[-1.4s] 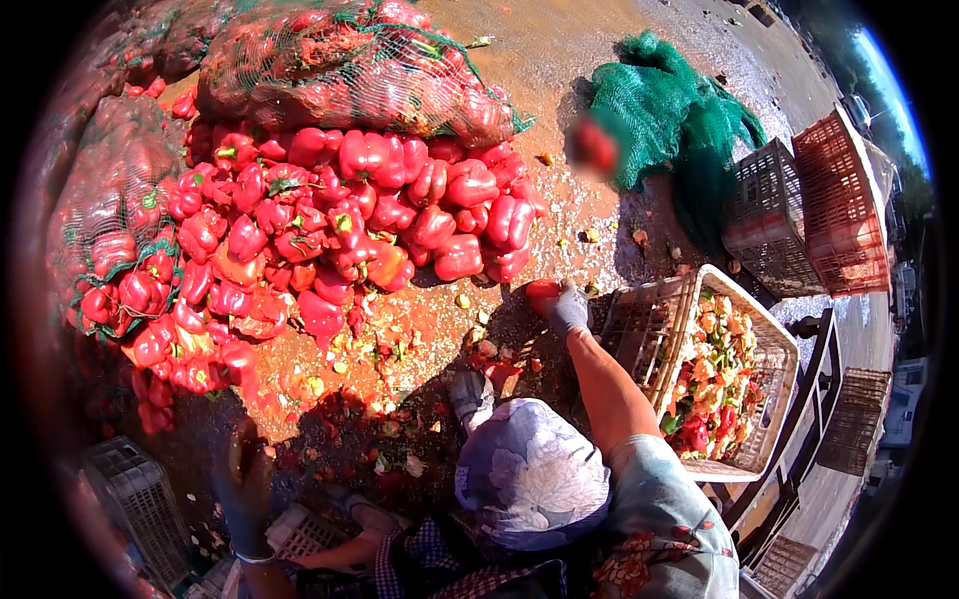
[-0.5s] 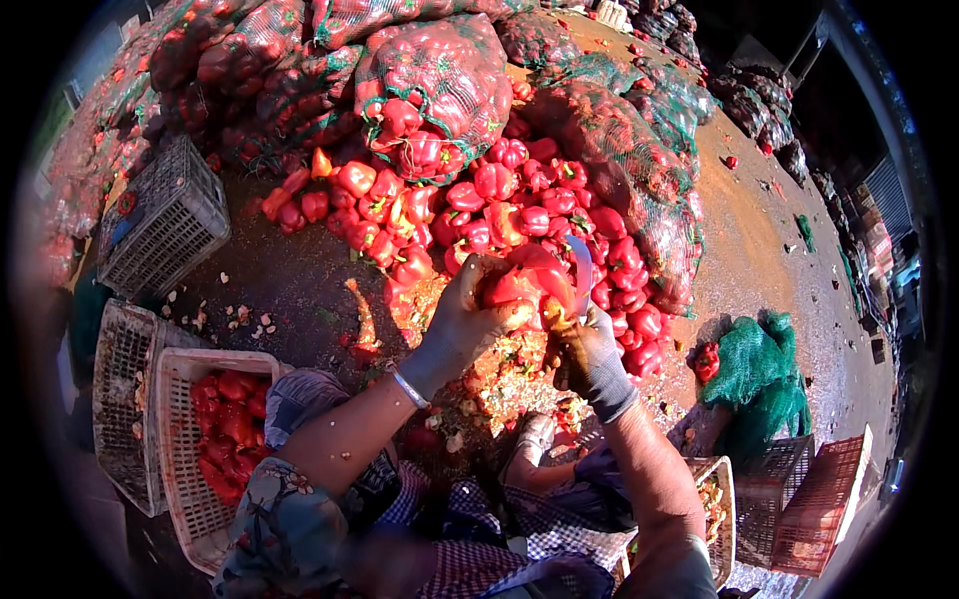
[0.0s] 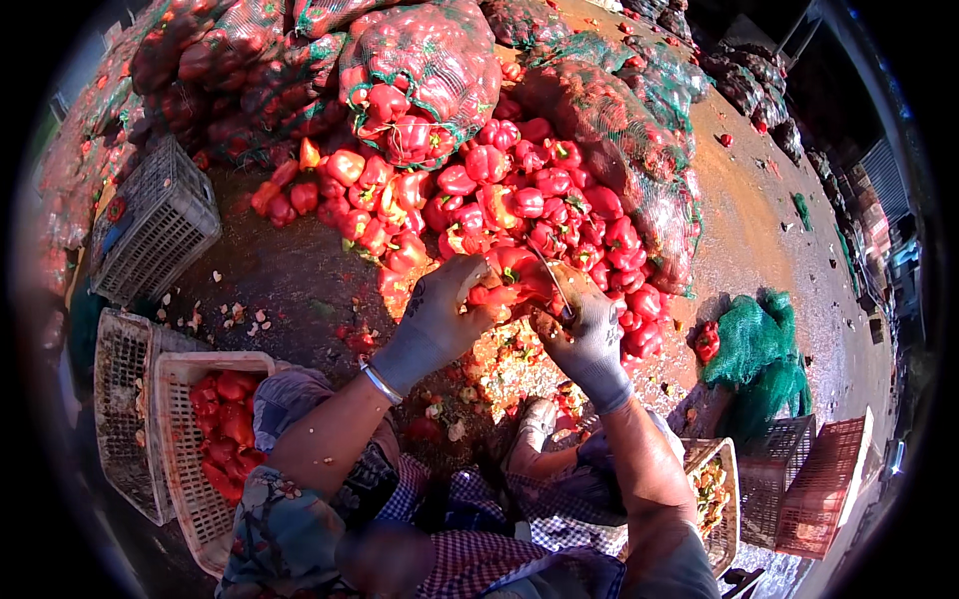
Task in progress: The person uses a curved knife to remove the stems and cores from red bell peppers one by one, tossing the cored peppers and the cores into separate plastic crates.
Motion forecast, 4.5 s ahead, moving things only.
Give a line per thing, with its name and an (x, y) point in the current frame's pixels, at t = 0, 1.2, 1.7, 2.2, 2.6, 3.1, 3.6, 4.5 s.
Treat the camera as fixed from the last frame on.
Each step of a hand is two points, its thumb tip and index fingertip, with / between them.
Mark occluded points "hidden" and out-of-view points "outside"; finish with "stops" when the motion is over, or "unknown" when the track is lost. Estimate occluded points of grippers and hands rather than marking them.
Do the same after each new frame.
curved knife: (553, 282) (618, 255) (671, 252) (615, 240) (557, 230) (542, 273) (545, 272) (770, 395)
red bell pepper: (514, 282) (511, 307) (578, 259) (475, 184) (486, 277) (508, 324) (502, 318) (248, 283)
left hand: (485, 301)/(485, 276) (475, 287)/(469, 266) (419, 227)/(402, 223) (475, 229)/(464, 217) (469, 248)/(474, 236) (505, 306)/(513, 284) (499, 302)/(504, 282) (243, 270)/(251, 251)
right hand: (535, 314)/(547, 267) (557, 300)/(568, 292) (613, 258)/(622, 263) (554, 208)/(539, 193) (521, 276)/(531, 230) (523, 323)/(537, 295) (518, 318)/(542, 297) (738, 422)/(752, 407)

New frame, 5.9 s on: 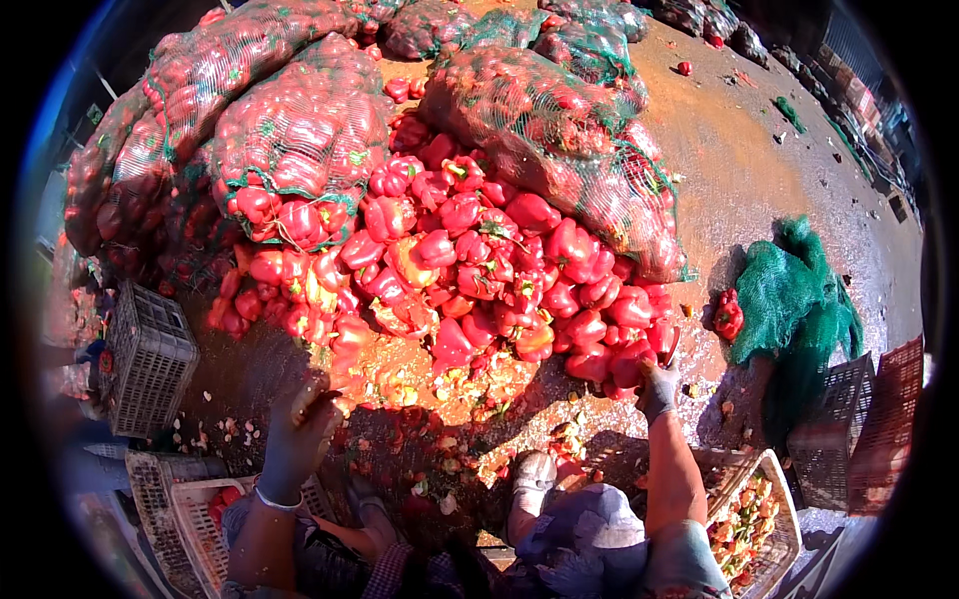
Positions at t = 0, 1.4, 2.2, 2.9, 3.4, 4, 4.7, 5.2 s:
curved knife: (673, 347) (379, 395) (393, 415) (419, 382) (488, 345) (490, 258) (219, 324) (82, 365)
red bell pepper: (635, 364) (301, 416) (355, 463) (328, 464) (317, 400) (290, 334) (187, 368) (208, 397)
left hand: (332, 405)/(336, 386) (313, 420)/(275, 396) (357, 481)/(338, 421) (312, 469)/(296, 413) (281, 399)/(254, 369) (222, 368)/(203, 335) (176, 357)/(168, 355) (211, 402)/(186, 371)
right hand: (642, 358)/(652, 350) (389, 438)/(383, 414) (379, 481)/(375, 432) (377, 442)/(397, 446) (417, 367)/(433, 371) (413, 298)/(423, 283) (462, 315)/(467, 335) (119, 416)/(129, 377)

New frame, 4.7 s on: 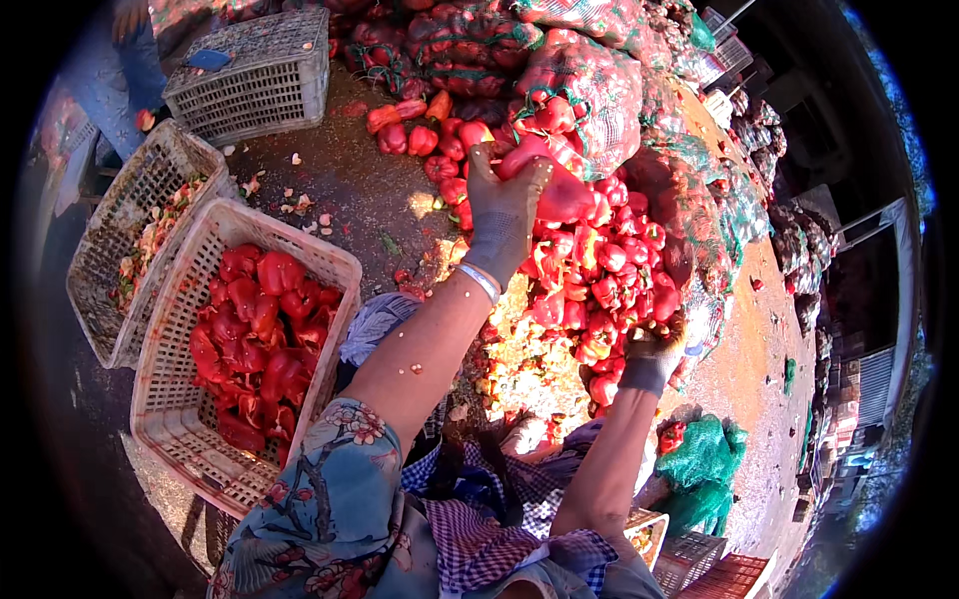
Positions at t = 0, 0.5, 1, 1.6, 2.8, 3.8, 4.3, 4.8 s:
curved knife: (733, 265) (734, 215) (640, 280) (684, 299) (675, 435) (638, 334) (650, 314) (608, 306)
red bell pepper: (545, 180) (578, 223) (600, 315) (612, 320) hidden hidden hidden hidden
red bell pepper: hidden hidden hidden hidden hidden (614, 325) (611, 295) (602, 281)
left hand: (554, 167)/(525, 149) (586, 230)/(570, 190) (589, 341)/(614, 286) (604, 338)/(616, 296) (405, 202)/(419, 172) (570, 296)/(577, 272) (610, 315)/(614, 276) (600, 294)/(610, 258)
right hand: (675, 310)/(669, 319) (683, 222)/(671, 203) (617, 312)/(608, 302) (639, 311)/(636, 311) (655, 443)/(651, 450) (611, 336)/(624, 331) (620, 335)/(634, 305) (594, 334)/(600, 320)

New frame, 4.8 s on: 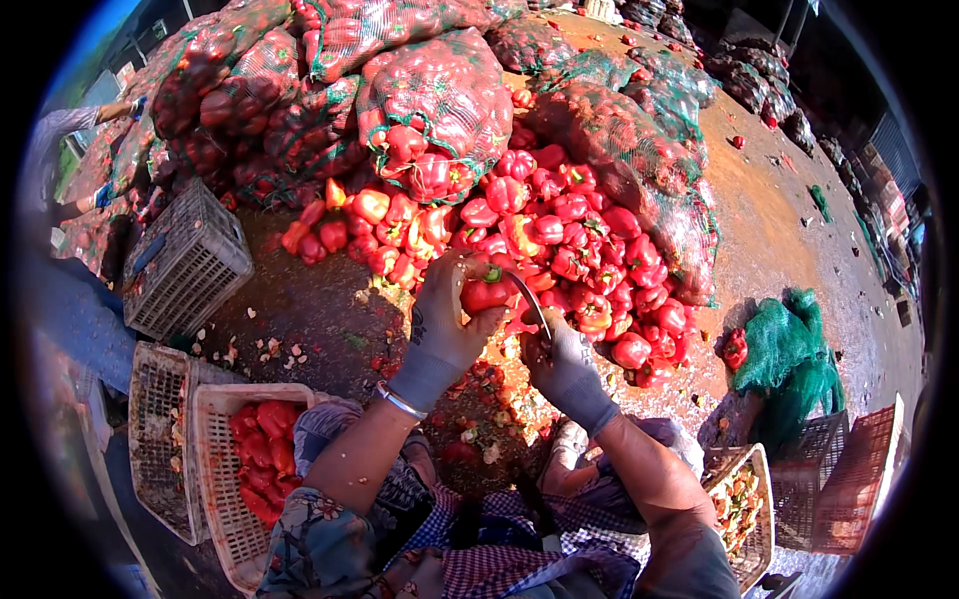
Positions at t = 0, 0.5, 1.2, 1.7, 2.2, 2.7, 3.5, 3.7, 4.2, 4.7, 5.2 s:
curved knife: (532, 302) (520, 341) (571, 310) (597, 296) (604, 282) (622, 282) (484, 173) (492, 270) (554, 308) (600, 297) (574, 293)
red bell pepper: (489, 292) (480, 286) (525, 347) (523, 354) (522, 344) (508, 291) (426, 283) (468, 311) (520, 339) (548, 336) (520, 333)
left hand: (501, 304)/(478, 266) (476, 283)/(450, 257) (527, 357)/(518, 319) (521, 360)/(520, 318) (524, 342)/(518, 310) (482, 257)/(467, 263) (415, 253)/(426, 247) (474, 290)/(485, 273) (527, 349)/(543, 311) (554, 351)/(565, 327) (521, 342)/(529, 325)
right hand: (532, 340)/(531, 322) (537, 376)/(538, 366) (544, 356)/(544, 319) (552, 340)/(549, 337) (550, 351)/(547, 334) (549, 313)/(553, 292) (437, 260)/(447, 203) (495, 317)/(492, 259) (535, 351)/(548, 313) (563, 338)/(561, 329) (543, 331)/(543, 336)

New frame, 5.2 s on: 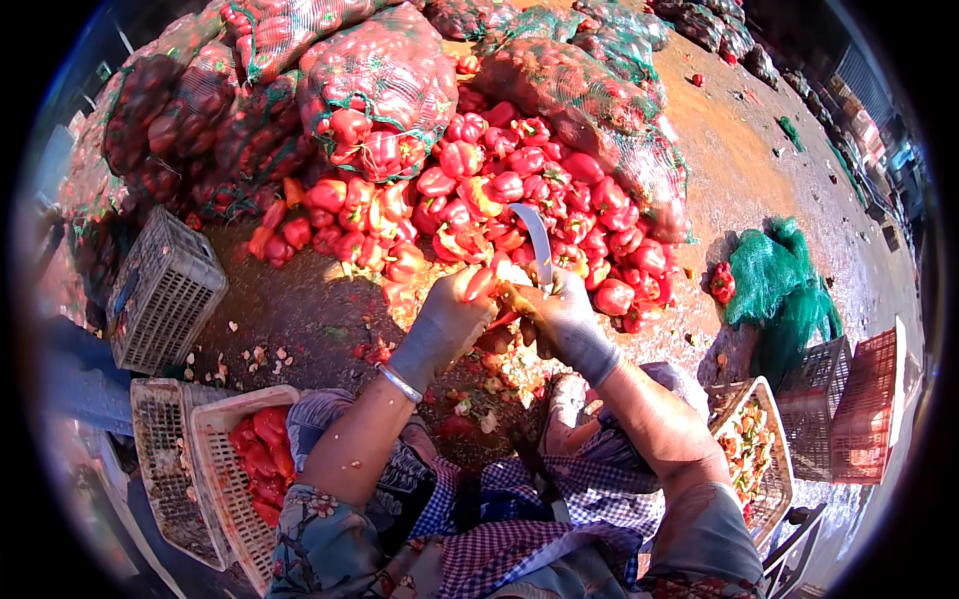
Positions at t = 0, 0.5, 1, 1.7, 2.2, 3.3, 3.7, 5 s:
curved knife: (538, 244) (506, 279) (514, 255) (763, 362) (613, 295) (517, 329) (531, 248) (477, 327)
large red bell pepper: hidden hidden hidden (633, 303) (617, 293) (500, 280) (463, 298) (426, 248)
left hand: (491, 303)/(498, 284) (490, 306)/(501, 291) (486, 315)/(499, 287) (226, 382)/(220, 366) (405, 279)/(409, 259) (438, 259)/(508, 250) (454, 298)/(442, 247) (403, 256)/(382, 228)
right hand: (511, 287)/(513, 293) (519, 286)/(529, 248) (511, 293)/(517, 291) (750, 389)/(753, 393) (620, 316)/(629, 290) (551, 311)/(519, 256) (519, 293)/(500, 248) (492, 361)/(487, 352)

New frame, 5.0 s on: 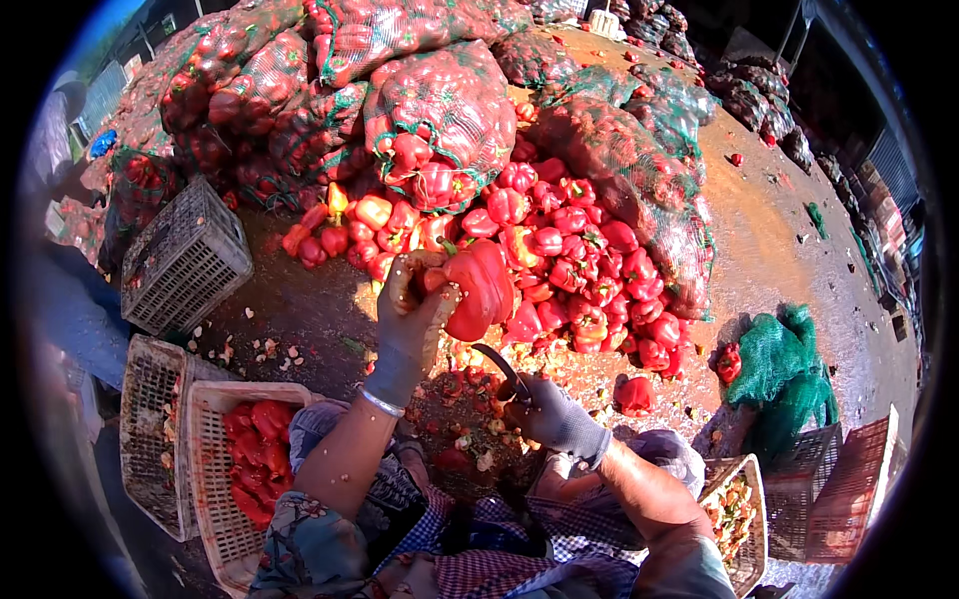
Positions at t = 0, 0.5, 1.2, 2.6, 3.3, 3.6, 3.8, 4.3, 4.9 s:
curved knife: (502, 368) (554, 317) (562, 313) (590, 321) (607, 302) (622, 295) (610, 299) (584, 358) (596, 271)
large red bell pepper: (474, 288) (507, 355) (516, 350) (531, 365) (518, 345) (513, 339) (519, 337) (526, 360) (522, 330)
left hand: (452, 291)/(438, 260) (492, 346)/(501, 313) (515, 383)/(514, 313) (517, 376)/(526, 332) (480, 332)/(476, 288) (469, 322)/(473, 284) (480, 317)/(470, 276) (505, 308)/(483, 281) (488, 282)/(463, 223)
right hand: (509, 402)/(507, 393) (522, 373)/(532, 296) (533, 360)/(538, 325) (547, 376)/(552, 343) (564, 381)/(563, 358) (561, 376)/(568, 354) (553, 370)/(557, 345) (553, 379)/(548, 348) (555, 341)/(564, 343)

